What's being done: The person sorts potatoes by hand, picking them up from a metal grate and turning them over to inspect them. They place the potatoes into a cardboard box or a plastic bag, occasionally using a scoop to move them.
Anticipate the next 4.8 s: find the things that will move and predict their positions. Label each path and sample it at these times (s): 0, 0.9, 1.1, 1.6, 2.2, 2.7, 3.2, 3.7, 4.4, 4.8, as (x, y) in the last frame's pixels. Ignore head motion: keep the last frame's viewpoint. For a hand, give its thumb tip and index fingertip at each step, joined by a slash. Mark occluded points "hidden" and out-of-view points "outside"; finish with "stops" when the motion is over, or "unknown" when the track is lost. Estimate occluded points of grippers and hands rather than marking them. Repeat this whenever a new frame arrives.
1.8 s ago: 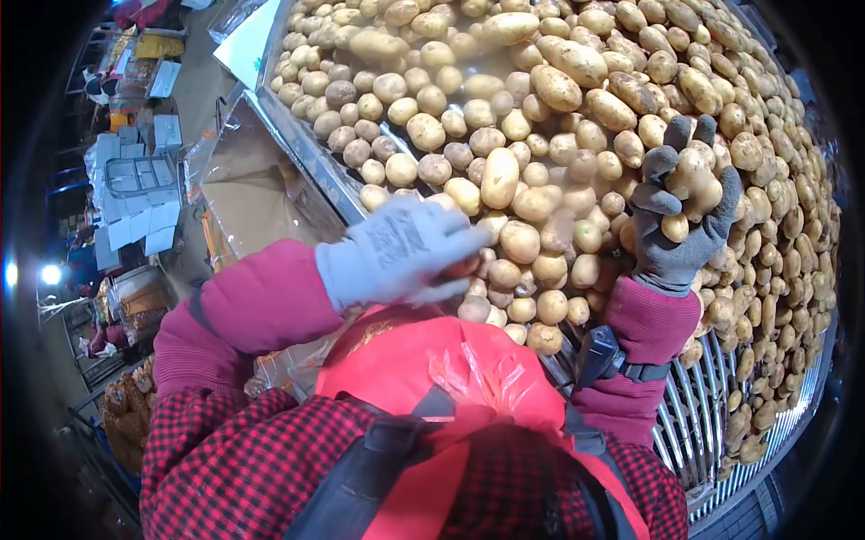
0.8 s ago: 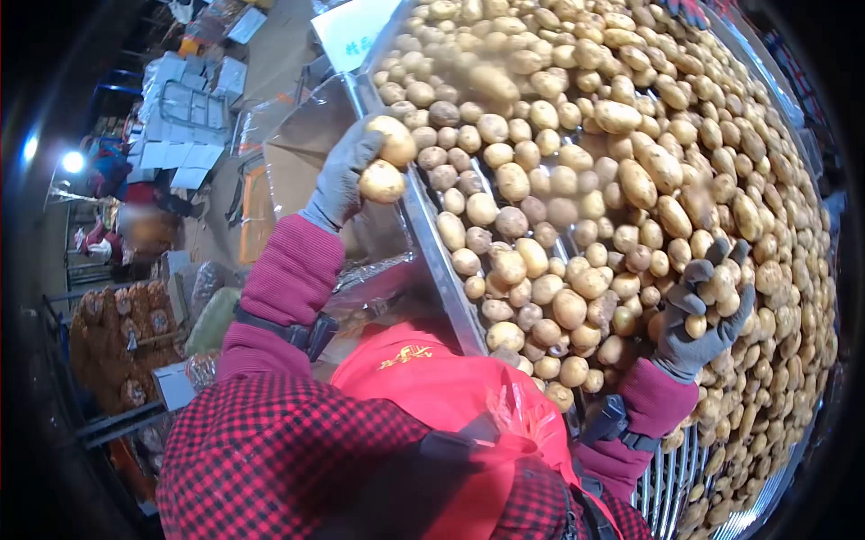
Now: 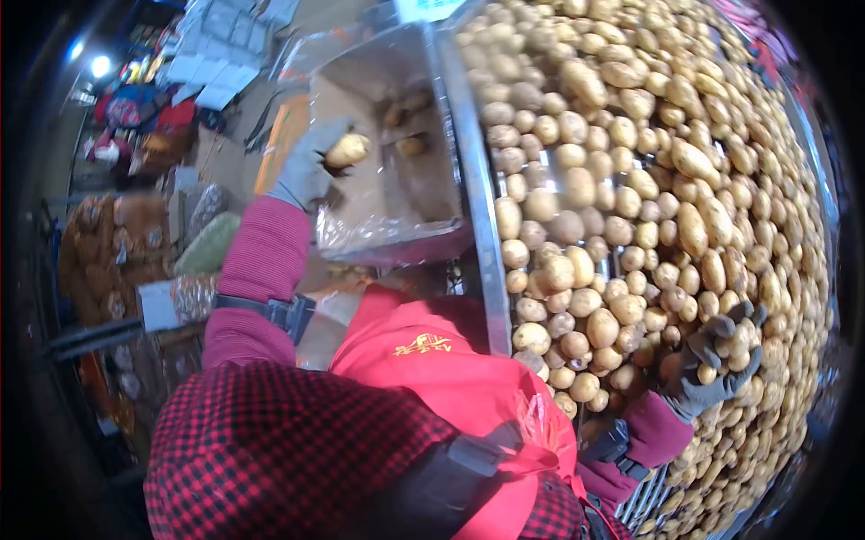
handful of small potatoes: (730, 351) (719, 328) (724, 324) (708, 323) (710, 324) (717, 325) (708, 323) stops
pair of oblong potatoes: (704, 227) (704, 227) (704, 227) (704, 227) (708, 228) (663, 183) (388, 121) hidden hidden hidden
pair of yellow potatoes: hidden hidden hidden hidden hidden hidden hidden hidden (673, 182) (729, 89)
left hand: (337, 140)/(348, 126) (256, 208)/(243, 197) (403, 110)/(399, 77) (714, 167)/(718, 161) (678, 242)/(718, 235) (701, 170)/(702, 183) (376, 96)/(385, 98) (722, 253)/(746, 238) (670, 212)/(694, 166) (738, 111)/(729, 90)
right hand: (757, 348)/(760, 303) (749, 336)/(741, 290) (755, 334)/(753, 281) (740, 333)/(736, 285) (738, 332)/(735, 284) (733, 338)/(748, 303) (742, 325)/(739, 282) (738, 333)/(735, 286) stops

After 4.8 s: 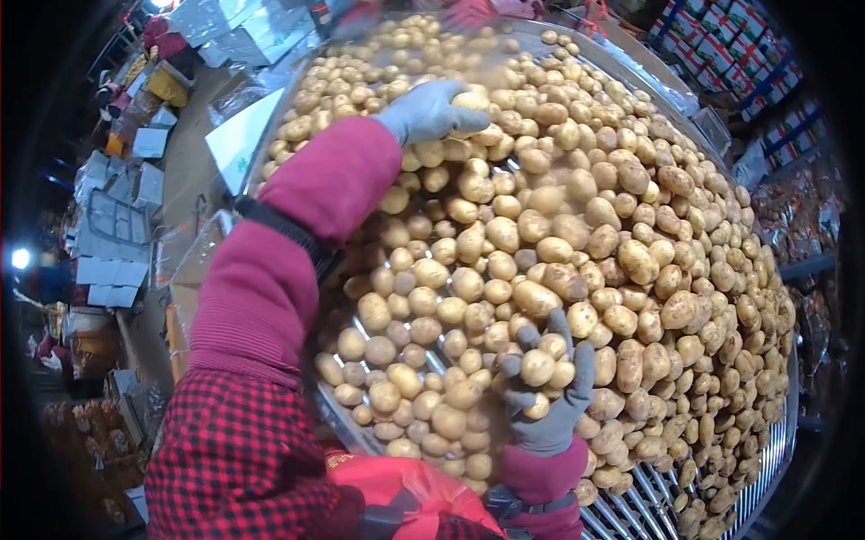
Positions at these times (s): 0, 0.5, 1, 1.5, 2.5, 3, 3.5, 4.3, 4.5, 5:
handful of small potatoes: (546, 370) (532, 367) (529, 369) (524, 385) (455, 453) (449, 451) (485, 472) (670, 519) outside outside
pair of yellow potatoes: (470, 108) (501, 153) (411, 231) (194, 463) (210, 500) (206, 459) hidden hidden hidden hidden
left hand: (485, 126)/(476, 106) (514, 164)/(502, 145) (428, 245)/(420, 204) (178, 471)/(192, 444) (196, 505)/(199, 494) (195, 460)/(193, 444) (238, 391)/(218, 359) (413, 441)/(413, 414) (417, 448)/(418, 417) (404, 423)/(401, 391)
right hand: (593, 349)/(556, 311) (566, 355)/(543, 317) (570, 351)/(542, 312) (565, 357)/(524, 330) (483, 423)/(437, 403) (471, 435)/(445, 397) (529, 453)/(483, 422) (696, 512)/(700, 489) outside/(707, 530) outside

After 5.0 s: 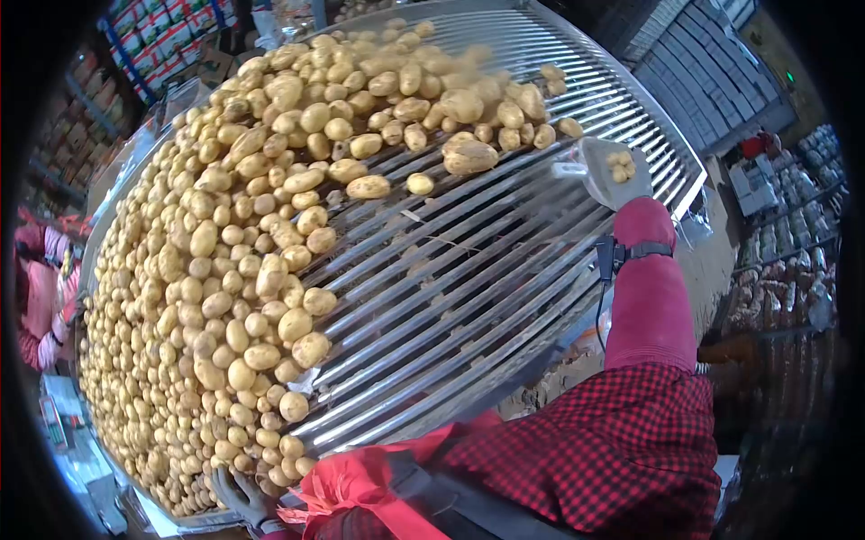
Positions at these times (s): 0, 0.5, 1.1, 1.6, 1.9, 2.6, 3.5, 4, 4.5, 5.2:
handful of small potatoes: (620, 166) (591, 183) (538, 215) hidden hidden hidden hidden hidden (513, 259) (513, 259)
metal scoop: (612, 173) (615, 172) (545, 210) (502, 269) stops
large oblong potato: (469, 157) (469, 157) (469, 157) (449, 159) (375, 183) (271, 398) (262, 392) (265, 390) (239, 404) (233, 473)
left hand: (237, 475)/(219, 468) (248, 479)/(222, 468) (237, 475)/(219, 467) (237, 478)/(220, 469) (234, 477)/(215, 469) (235, 396)/(251, 368) (231, 400)/(252, 368) (231, 394)/(253, 362) (243, 441)/(207, 429) (266, 496)/(185, 473)
right hand: (610, 164)/(614, 152) (566, 190)/(572, 165) (535, 251)/(533, 240) (452, 182)/(438, 133) (414, 148)/(441, 120) (212, 235)/(212, 218) (257, 223)/(250, 194) (422, 116)/(441, 97) (231, 387)/(231, 372) (217, 450)/(215, 462)

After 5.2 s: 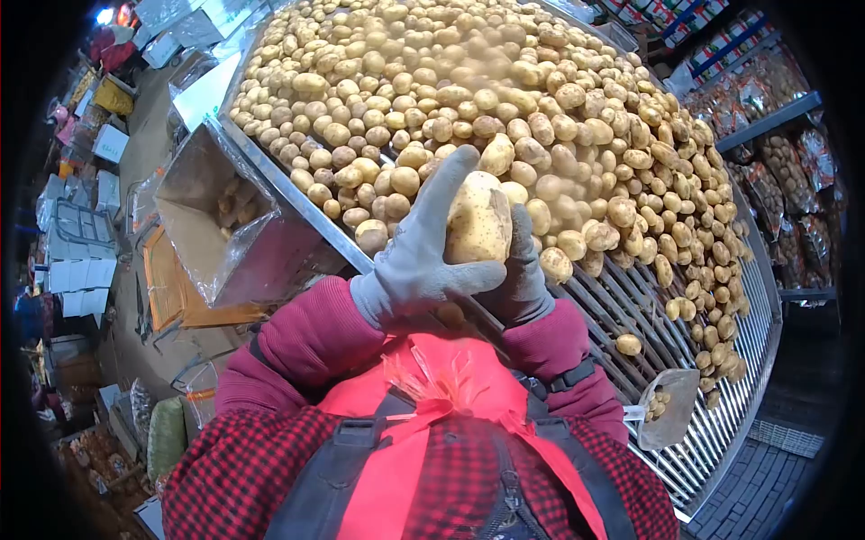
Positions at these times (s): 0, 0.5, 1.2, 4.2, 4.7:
large oblong potato: (477, 221) (443, 211) (277, 266) hidden hidden
left hand: (495, 279)/(463, 152) (459, 260)/(423, 152) (271, 280)/(287, 230) (284, 178)/(263, 144) (335, 91)/(324, 56)
right hand: (523, 206)/(460, 189) (485, 198)/(467, 169) (307, 248)/(313, 211) (357, 162)/(360, 134) (406, 93)/(391, 102)

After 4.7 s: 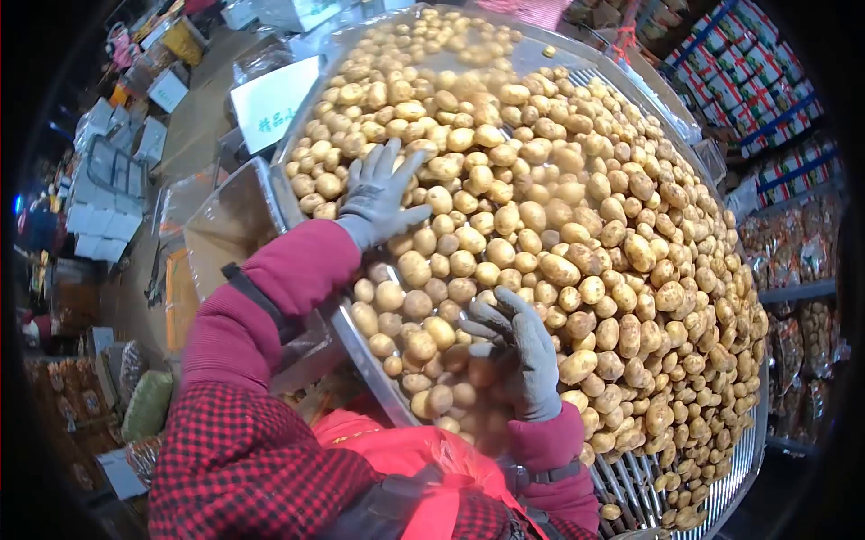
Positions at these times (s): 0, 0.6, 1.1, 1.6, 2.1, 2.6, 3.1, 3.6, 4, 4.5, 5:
few tiny potatoes: hidden hidden hidden hidden hidden hidden hidden hidden hidden (563, 245) (559, 308)
left hand: (425, 209)/(421, 154) (496, 164)/(502, 142) (534, 151)/(552, 132) (499, 129)/(507, 109) (443, 186)/(452, 173) (497, 160)/(511, 151) (499, 262)/(513, 241) (516, 247)/(509, 220) (516, 239)/(510, 224) (558, 258)/(562, 229) (472, 364)/(495, 332)
right hand: (524, 315)/(497, 293) (568, 277)/(543, 255) (568, 282)/(535, 259) (567, 281)/(536, 256) (571, 280)/(542, 254) (576, 281)/(537, 256) (573, 285)/(550, 258) (574, 283)/(550, 260) (575, 283)/(545, 260) (598, 287)/(563, 256) (547, 312)/(590, 274)

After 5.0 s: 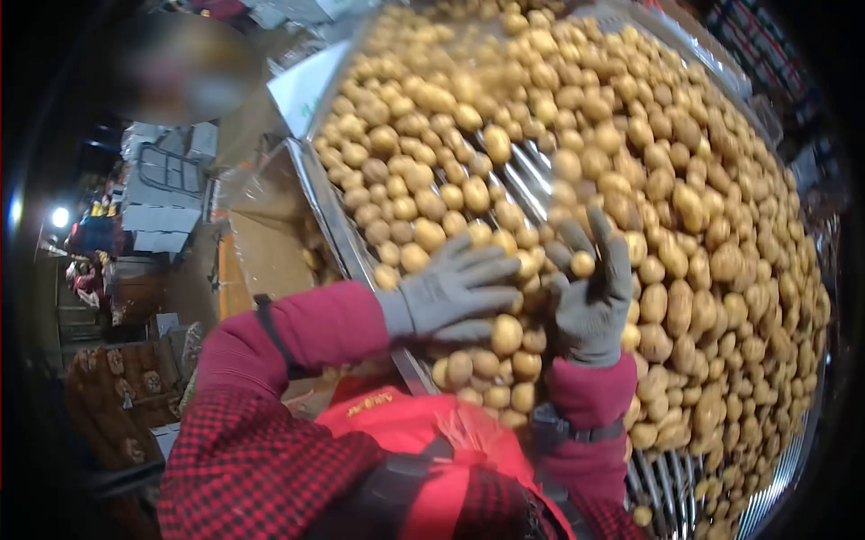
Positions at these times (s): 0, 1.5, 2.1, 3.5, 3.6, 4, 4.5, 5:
few tiny potatoes: (581, 263) (578, 259) (567, 262) (535, 269) (542, 278) (691, 366) (692, 341) (679, 320)
left hand: (489, 330)/(515, 294) (427, 304)/(441, 280) (448, 293)/(449, 254) (292, 415)/(289, 412) (279, 385)/(278, 377) (550, 288)/(574, 243) (702, 255)/(714, 225) (576, 211)/(574, 195)
right hand: (567, 269)/(616, 221) (575, 262)/(594, 218) (572, 262)/(572, 218) (533, 271)/(534, 229) (548, 270)/(539, 233) (716, 364)/(716, 321) (707, 334)/(712, 301) (714, 316)/(691, 275)

